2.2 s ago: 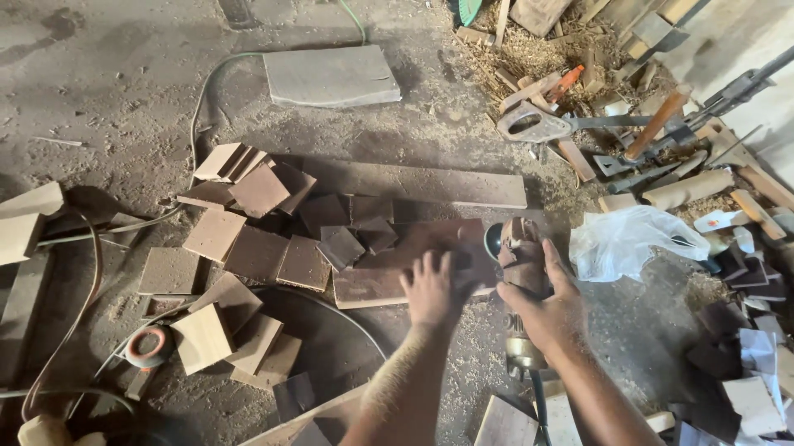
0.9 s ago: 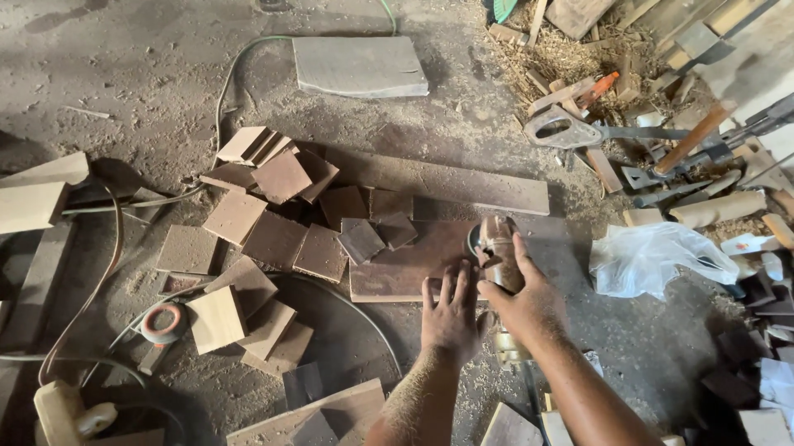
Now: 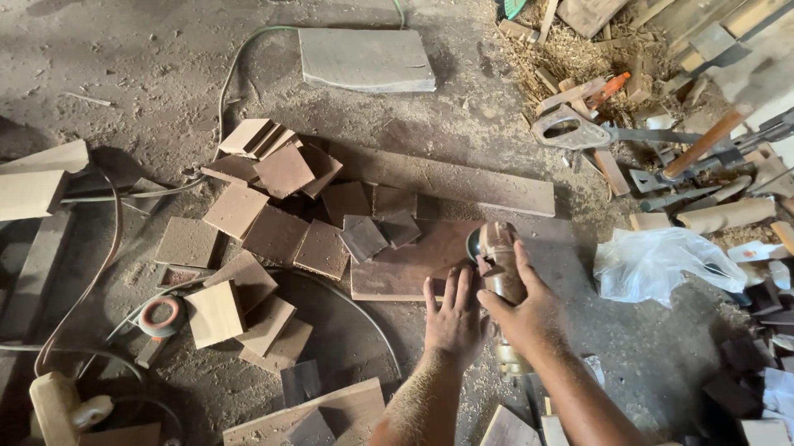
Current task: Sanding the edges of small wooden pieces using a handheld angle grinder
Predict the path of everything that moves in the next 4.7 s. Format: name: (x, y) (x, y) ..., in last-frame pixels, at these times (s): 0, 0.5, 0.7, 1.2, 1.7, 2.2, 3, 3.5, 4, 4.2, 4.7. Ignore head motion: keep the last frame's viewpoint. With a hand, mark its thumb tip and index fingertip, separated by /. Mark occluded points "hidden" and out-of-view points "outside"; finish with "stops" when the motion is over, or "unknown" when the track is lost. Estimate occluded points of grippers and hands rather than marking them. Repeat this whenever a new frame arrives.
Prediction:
handheld angle grinder: (504, 284) (513, 280) (499, 277) (533, 284) (572, 300) (576, 313) (581, 318) (558, 315) (525, 297) (517, 292) (508, 292)
small dark wooden square: (465, 269) (475, 255) (467, 265) (483, 257) (480, 250) (490, 259) (487, 269) (476, 258) (473, 266) stops
left hand: (488, 322)/(474, 278) (488, 324)/(476, 276) (484, 321)/(475, 280) (486, 324)/(476, 276) (492, 258)/(478, 231) (494, 245)/(481, 244) (485, 281)/(488, 250) (489, 298)/(478, 260) (490, 312)/(468, 268) (490, 317)/(465, 273) (489, 321)/(468, 278)
right hand: (481, 294)/(518, 243) (491, 288)/(530, 242) (472, 287)/(509, 238) (509, 285)/(554, 242) (550, 303)/(607, 263) (555, 319)/(608, 284) (560, 321)/(624, 285) (532, 319)/(589, 278) (494, 302)/(544, 258) (494, 298)/(540, 254) (480, 298)/(523, 251)

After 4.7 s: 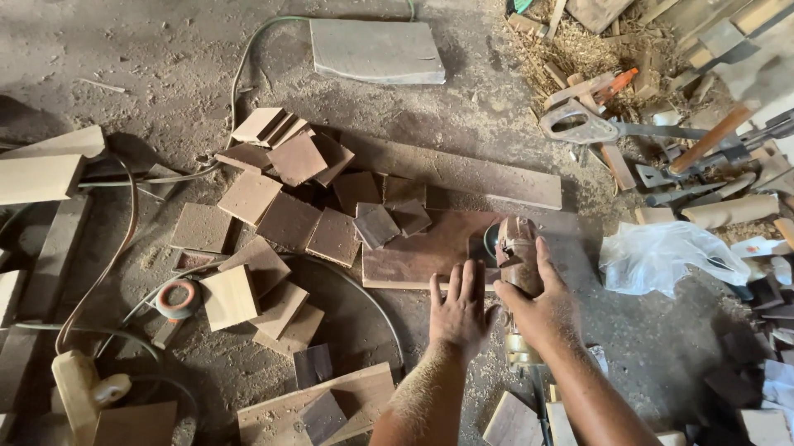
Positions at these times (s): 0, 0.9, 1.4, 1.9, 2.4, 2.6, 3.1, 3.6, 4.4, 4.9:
handheld angle grinder: (520, 279) (509, 277) (497, 275) (532, 281) (556, 294) (560, 294) (538, 282) (520, 276) (519, 271) (499, 265)
left hand: (499, 308)/(478, 267) (487, 319)/(477, 273) (482, 320)/(477, 278) (494, 317)/(479, 271) (483, 252)/(473, 239) (493, 260)/(473, 241) (495, 301)/(485, 260) (494, 309)/(483, 264) (493, 308)/(480, 265) (484, 313)/(478, 270)
right hand: (492, 285)/(535, 240) (487, 286)/(526, 238) (478, 287)/(518, 235) (512, 290)/(560, 245) (534, 298)/(593, 258) (539, 298)/(596, 261) (509, 287)/(560, 246) (498, 279)/(539, 236) (498, 282)/(543, 234) (482, 277)/(520, 227)

